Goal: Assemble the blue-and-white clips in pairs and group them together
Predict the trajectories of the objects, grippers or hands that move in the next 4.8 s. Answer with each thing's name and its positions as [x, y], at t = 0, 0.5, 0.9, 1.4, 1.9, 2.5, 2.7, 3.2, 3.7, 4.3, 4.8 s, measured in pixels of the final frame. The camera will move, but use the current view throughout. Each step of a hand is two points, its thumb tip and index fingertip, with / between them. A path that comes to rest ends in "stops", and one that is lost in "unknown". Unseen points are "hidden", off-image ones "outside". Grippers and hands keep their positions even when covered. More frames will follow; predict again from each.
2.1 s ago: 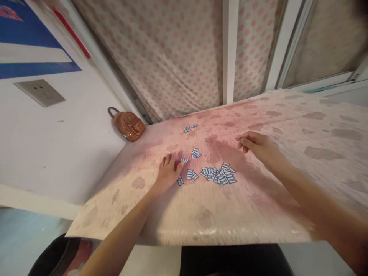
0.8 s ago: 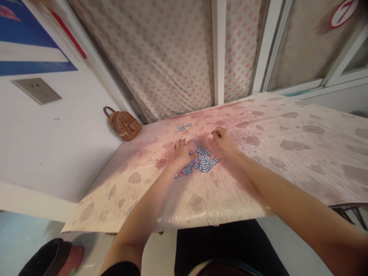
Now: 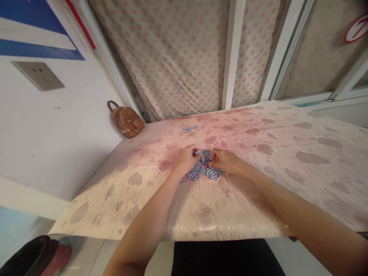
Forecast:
blue-and-white striped clip: [198, 153] [197, 149] [205, 148] [207, 144] [196, 142] [196, 143] [195, 142] [197, 143] [202, 145] [207, 146] [208, 147]
blue-and-white striped clip: hidden hidden hidden hidden hidden hidden [223, 150] [225, 150] [211, 144] hidden hidden
left hand: [202, 155]/[200, 155] [204, 152]/[199, 154] [203, 149]/[203, 149] [205, 145]/[204, 147] [193, 143]/[194, 145] [193, 143]/[194, 144] [192, 143]/[193, 144] [195, 144]/[194, 145] [199, 146]/[199, 147] [204, 147]/[205, 147] [205, 148]/[206, 148]
right hand: [211, 163]/[213, 160] [208, 155]/[209, 155] [214, 142]/[216, 144] [213, 142]/[218, 146] [221, 149]/[218, 144] [216, 156]/[216, 156] [224, 149]/[223, 149] [224, 152]/[227, 149] [215, 145]/[215, 148] [212, 148]/[215, 150] [211, 148]/[215, 150]

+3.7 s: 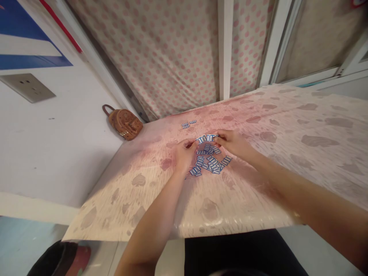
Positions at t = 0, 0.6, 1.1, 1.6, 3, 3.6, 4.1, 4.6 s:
right hand: [215, 138]/[215, 142] [212, 142]/[215, 144] [211, 142]/[215, 144] [211, 141]/[212, 142] [218, 146]/[217, 145] [213, 141]/[215, 144] [214, 141]/[216, 144] [213, 146]/[210, 144]

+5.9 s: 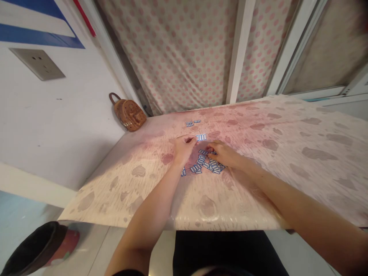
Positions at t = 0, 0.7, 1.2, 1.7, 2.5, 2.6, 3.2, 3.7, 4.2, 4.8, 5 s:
blue-and-white striped clip: [201, 137] [201, 137] [202, 138] [201, 137] [208, 140] stops
blue-and-white striped clip: hidden hidden [214, 150] [215, 149] [214, 139] hidden hidden hidden hidden hidden hidden
left hand: [197, 138]/[199, 140] [197, 138]/[198, 140] [198, 139]/[199, 140] [197, 138]/[198, 139] [205, 140]/[207, 141] [206, 140]/[207, 141] [207, 140]/[208, 142] [208, 141]/[209, 142] [207, 142]/[209, 142] stops
right hand: [209, 154]/[206, 151] [223, 150]/[218, 150] [224, 148]/[219, 149] [214, 150]/[213, 145] [215, 141]/[218, 142] [216, 141]/[218, 143] [215, 141]/[217, 141] [212, 145]/[204, 138] [212, 144]/[203, 138] [214, 143]/[208, 136] [215, 142]/[210, 136]

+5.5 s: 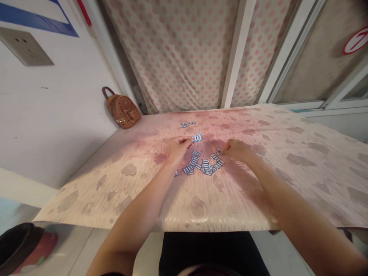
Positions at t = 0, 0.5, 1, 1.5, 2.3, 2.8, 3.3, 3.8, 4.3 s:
blue-and-white striped clip: [197, 138] [198, 140] [204, 144] [205, 144] [205, 143] [198, 141] [198, 142] [198, 142] [207, 138]
blue-and-white striped clip: [220, 152] [217, 140] [207, 144] hidden hidden hidden hidden hidden hidden
blue-and-white striped clip: hidden hidden hidden hidden hidden [221, 152] [218, 154] [219, 147] [210, 138]
left hand: [194, 138]/[194, 139] [194, 140]/[195, 141] [201, 143]/[202, 144] [204, 144]/[204, 145] [202, 143]/[201, 144] [196, 141]/[195, 142] [194, 142]/[195, 142] [195, 142]/[196, 143] [200, 140]/[202, 140]
right hand: [223, 151]/[227, 151] [223, 142]/[221, 141] [212, 144]/[212, 147] [212, 144]/[213, 146] [209, 145]/[204, 141] [223, 150]/[226, 150] [222, 153]/[224, 148] [222, 146]/[221, 145] [210, 140]/[214, 143]

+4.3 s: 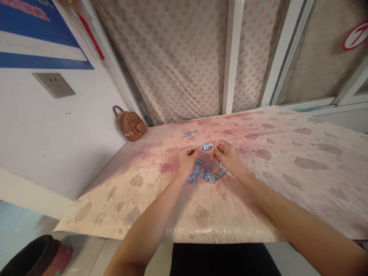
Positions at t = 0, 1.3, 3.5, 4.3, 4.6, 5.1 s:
blue-and-white striped clip: [207, 146] [207, 149] hidden [187, 135] stops
pile of blue-and-white clips: [206, 173] [206, 173] [206, 173] [221, 170] stops
blue-and-white striped clip: hidden hidden hidden hidden [215, 161] [210, 151]
right hand: [210, 148]/[214, 150] [209, 153]/[203, 147] [235, 148]/[233, 146] [222, 136]/[219, 135] [213, 158]/[213, 155] [210, 150]/[213, 151]

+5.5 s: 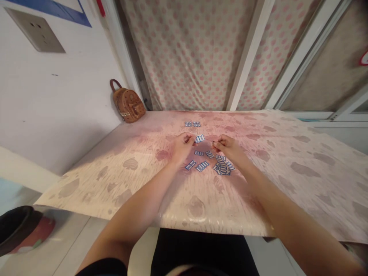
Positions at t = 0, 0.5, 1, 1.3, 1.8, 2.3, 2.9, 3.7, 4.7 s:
blue-and-white striped clip: [200, 139] [199, 142] [200, 142] [204, 143] [206, 145] [207, 146] [207, 142] [206, 144] [202, 140]
blue-and-white striped clip: [209, 155] [209, 154] [211, 146] [207, 144] hidden hidden hidden hidden hidden
left hand: [196, 137]/[197, 139] [194, 139]/[195, 141] [196, 140]/[196, 141] [200, 141]/[201, 141] [205, 143]/[207, 143] [208, 144]/[208, 145] [204, 141]/[205, 142] [204, 141]/[205, 143] [198, 139]/[198, 141]
right hand: [212, 143]/[216, 145] [209, 156]/[214, 156] [215, 148]/[213, 146] [213, 143]/[211, 146] [213, 145]/[215, 147] [212, 145]/[215, 148] [210, 146]/[207, 140] [210, 144]/[212, 147] [224, 160]/[231, 162]

